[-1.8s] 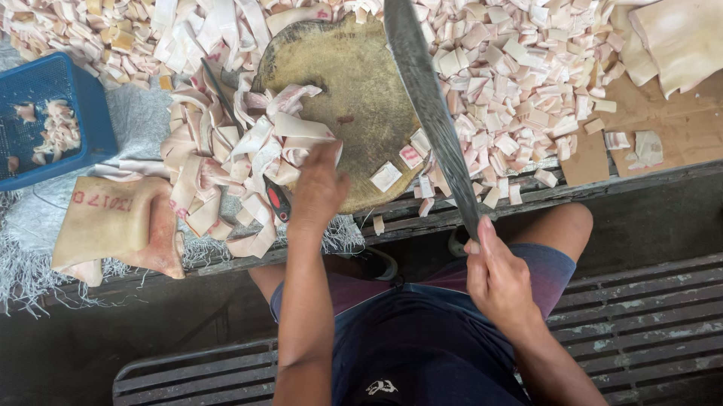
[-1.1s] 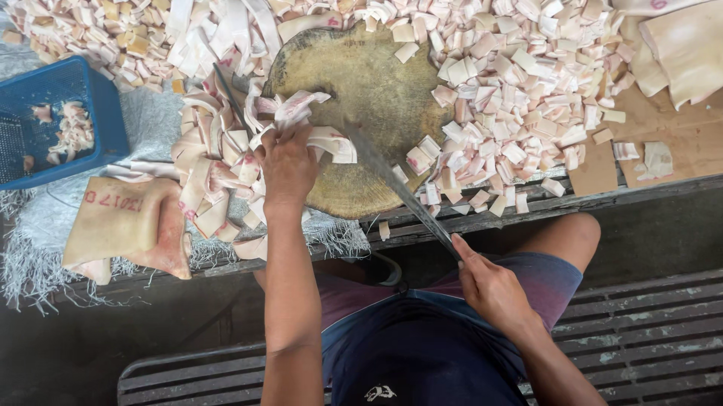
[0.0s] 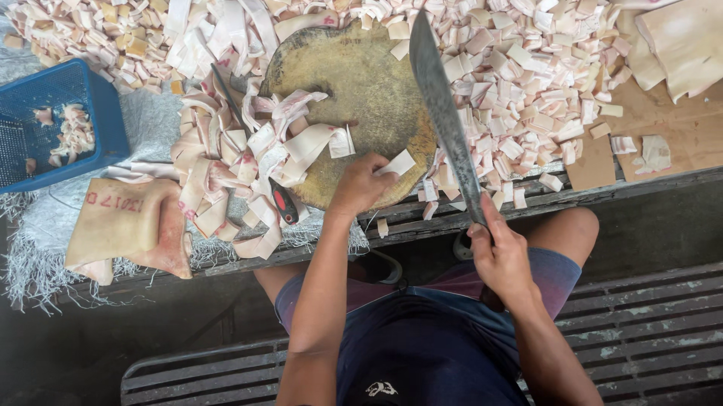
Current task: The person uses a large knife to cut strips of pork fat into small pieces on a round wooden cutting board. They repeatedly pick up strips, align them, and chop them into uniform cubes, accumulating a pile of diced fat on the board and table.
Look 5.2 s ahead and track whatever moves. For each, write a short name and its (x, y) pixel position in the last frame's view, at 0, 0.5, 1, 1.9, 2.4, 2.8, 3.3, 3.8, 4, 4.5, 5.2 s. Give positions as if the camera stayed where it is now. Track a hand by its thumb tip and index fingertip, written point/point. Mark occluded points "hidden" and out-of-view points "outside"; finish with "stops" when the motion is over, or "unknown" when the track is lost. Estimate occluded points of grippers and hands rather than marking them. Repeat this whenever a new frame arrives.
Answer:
large machete knife: (448, 130) (409, 175) (435, 129) (425, 129) (423, 130) (421, 153) (469, 121) (468, 133) (453, 141) (466, 113) (491, 115)
white pork fat strip: (395, 166) (381, 179) (387, 167) (391, 168) (391, 169) (391, 169) hidden hidden hidden hidden hidden
long curved pork fat strip: (305, 150) (305, 150) (305, 150) (305, 150) (305, 150) (317, 138) (318, 133) (368, 147) (396, 173) (408, 156) (398, 169)
left hand: (394, 176)/(384, 168) (366, 175)/(364, 164) (369, 174)/(362, 160) (373, 170)/(371, 167) (359, 163)/(357, 153) (311, 158)/(303, 135) (291, 137)/(289, 134) (351, 139)/(365, 144) (362, 169)/(362, 165) (398, 178)/(396, 156) (373, 197)/(364, 171)
right hand: (480, 228)/(487, 194) (448, 258)/(446, 219) (476, 242)/(480, 202) (463, 251)/(469, 218) (470, 254)/(474, 222) (465, 256)/(468, 218) (494, 207)/(499, 175) (488, 219)/(494, 183) (479, 228)/(484, 194) (494, 224)/(502, 193) (500, 237)/(514, 209)

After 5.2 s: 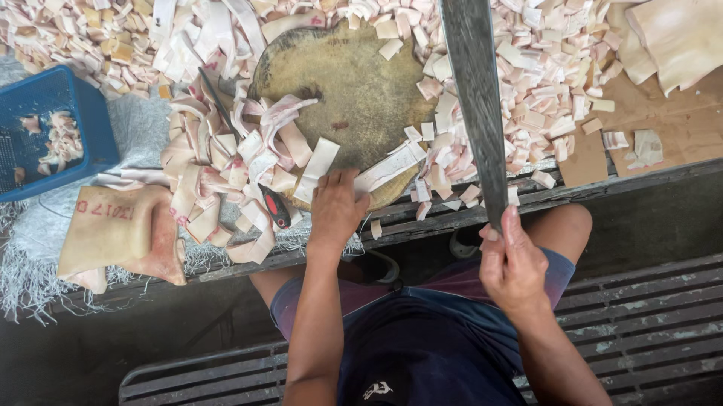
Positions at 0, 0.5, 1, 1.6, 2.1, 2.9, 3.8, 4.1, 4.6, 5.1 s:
large machete knife: (480, 113) (464, 112) (434, 118) (433, 117) (414, 129) (397, 191) (406, 156) (434, 119) (428, 121) (418, 126)
flat rectangular pork fat strip: (317, 169) (317, 169) (317, 169) (317, 169) (317, 169) (334, 161) (378, 179) (381, 176) (378, 177) (368, 186)
left hand: (365, 197)/(357, 171) (373, 187)/(367, 166) (378, 188)/(371, 166) (373, 193)/(369, 170) (378, 192)/(371, 165) (332, 179)/(322, 155) (363, 198)/(356, 173) (366, 199)/(359, 173) (371, 191)/(364, 167) (368, 196)/(348, 165)
right hand: (492, 234)/(505, 206) (490, 238)/(502, 203) (476, 238)/(480, 203) (475, 240)/(481, 208) (466, 248)/(467, 214) (456, 266)/(451, 230) (455, 248)/(452, 211) (472, 246)/(480, 215) (468, 247)/(475, 218) (466, 256)/(471, 223)

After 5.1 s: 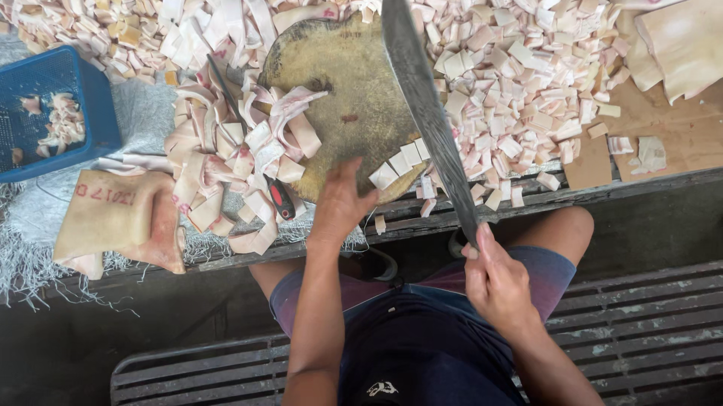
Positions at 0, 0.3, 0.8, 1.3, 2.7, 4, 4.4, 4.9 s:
large machete knife: (433, 124) (392, 180) (409, 174) (456, 130) (448, 121) (443, 116) (427, 132) (416, 152)
pinkish pork fat strip: (304, 135) (304, 135) (301, 124) (271, 118) (392, 178) (396, 175) (390, 180) (385, 184)
left hand: (376, 193)/(359, 160) (333, 166)/(306, 139) (309, 144)/(303, 121) (256, 112)/(259, 107) (368, 201)/(364, 193) (367, 196)/(370, 189) (373, 191)/(374, 187) (367, 190)/(365, 187)
right hand: (473, 256)/(481, 223) (443, 262)/(439, 225) (462, 250)/(461, 217) (487, 215)/(492, 178) (485, 237)/(494, 204) (472, 243)/(484, 213) (474, 246)/(478, 211) (463, 250)/(464, 215)

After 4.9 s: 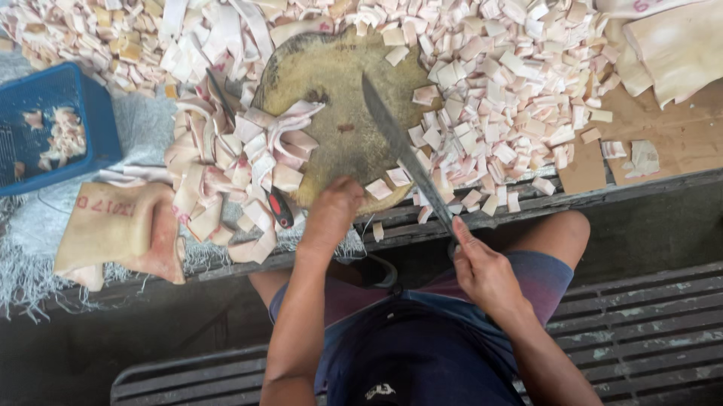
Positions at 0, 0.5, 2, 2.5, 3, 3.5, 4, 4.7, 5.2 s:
large machete knife: (408, 158) (430, 137) (440, 127) (402, 158) (391, 162) (395, 147) (415, 124) (386, 171) (377, 174)
pale pork fat strip: (262, 170) (256, 153) (389, 166) (389, 175) (375, 183) (379, 180) (384, 179) (378, 183) (374, 185)
left hand: (361, 196)/(359, 193) (292, 172)/(263, 145) (385, 183)/(380, 159) (387, 189)/(379, 164) (357, 209)/(347, 187) (364, 201)/(356, 183) (373, 199)/(364, 182) (378, 195)/(369, 180) (339, 192)/(322, 167)
right hand: (457, 254)/(456, 218) (468, 216)/(465, 183) (468, 216)/(472, 182) (446, 241)/(442, 201) (443, 247)/(437, 210) (445, 241)/(441, 210) (451, 240)/(456, 209) (435, 250)/(429, 212) (433, 261)/(425, 224)

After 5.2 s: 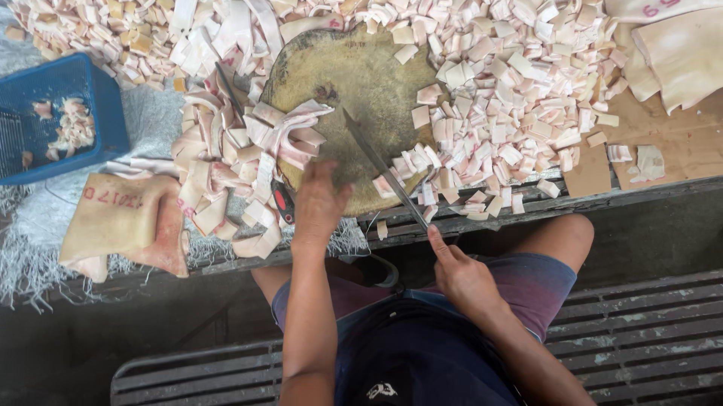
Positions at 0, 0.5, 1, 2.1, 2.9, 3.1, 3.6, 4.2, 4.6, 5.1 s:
large machete knife: (387, 175) (384, 187) (425, 144) (425, 139) (422, 149) (425, 148) (425, 147) (415, 154) (426, 127) (433, 122)
ragged pink pork fat strip: (297, 118) (301, 119) (295, 116) (302, 124) (262, 118) (342, 138) (403, 170) (388, 177) stops
left hand: (350, 192)/(333, 166) (293, 146)/(275, 127) (286, 141)/(277, 138) (301, 139)/(292, 135) (283, 123)/(254, 107) (341, 153)/(328, 131) (392, 182)/(388, 165) (362, 203)/(355, 178) (369, 199)/(369, 182) (370, 196)/(370, 180)
right hand: (441, 263)/(434, 227) (453, 258)/(444, 225) (462, 221)/(463, 187) (462, 222)/(463, 186) (460, 224)/(460, 190) (459, 223)/(459, 190) (461, 229)/(460, 192) (456, 239)/(454, 204) (464, 233)/(468, 204) (467, 242)/(472, 210)

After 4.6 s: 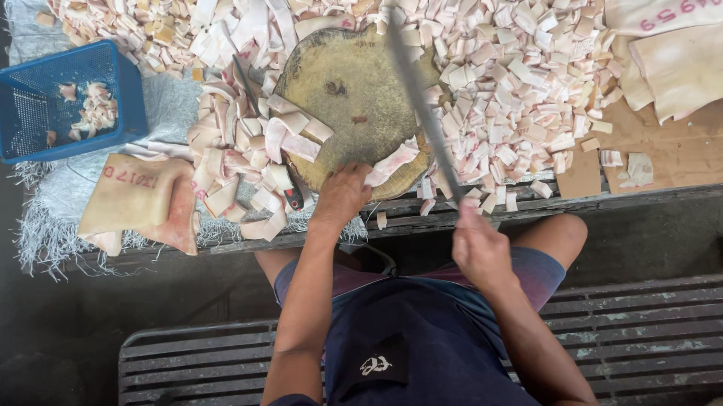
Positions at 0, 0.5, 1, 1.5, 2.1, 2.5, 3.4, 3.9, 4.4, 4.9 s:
large machete knife: (425, 118) (432, 114) (436, 116) (430, 117) (433, 116) (393, 151) (380, 182) (423, 122) (426, 120) (427, 126)
ragged pink pork fat strip: (392, 164) (388, 167) (391, 169) (381, 176) (386, 171) (378, 173) (391, 175) hidden hidden hidden
thin pork fat strip: (298, 145) (298, 145) (298, 145) (298, 145) (298, 145) (298, 145) (291, 121) (290, 95) (289, 98) (364, 96)
left hand: (367, 188)/(368, 171) (369, 184)/(369, 169) (378, 180)/(378, 165) (357, 193)/(358, 175) (372, 184)/(369, 173) (375, 186)/(370, 171) (294, 131)/(284, 111) (307, 101)/(285, 91) (310, 132)/(312, 120) (361, 103)/(351, 102)
right hand: (457, 223)/(461, 194) (459, 232)/(465, 201) (463, 230)/(470, 202) (461, 231)/(468, 198) (459, 233)/(466, 201) (435, 239)/(434, 204) (445, 256)/(438, 222) (461, 197)/(461, 163) stops

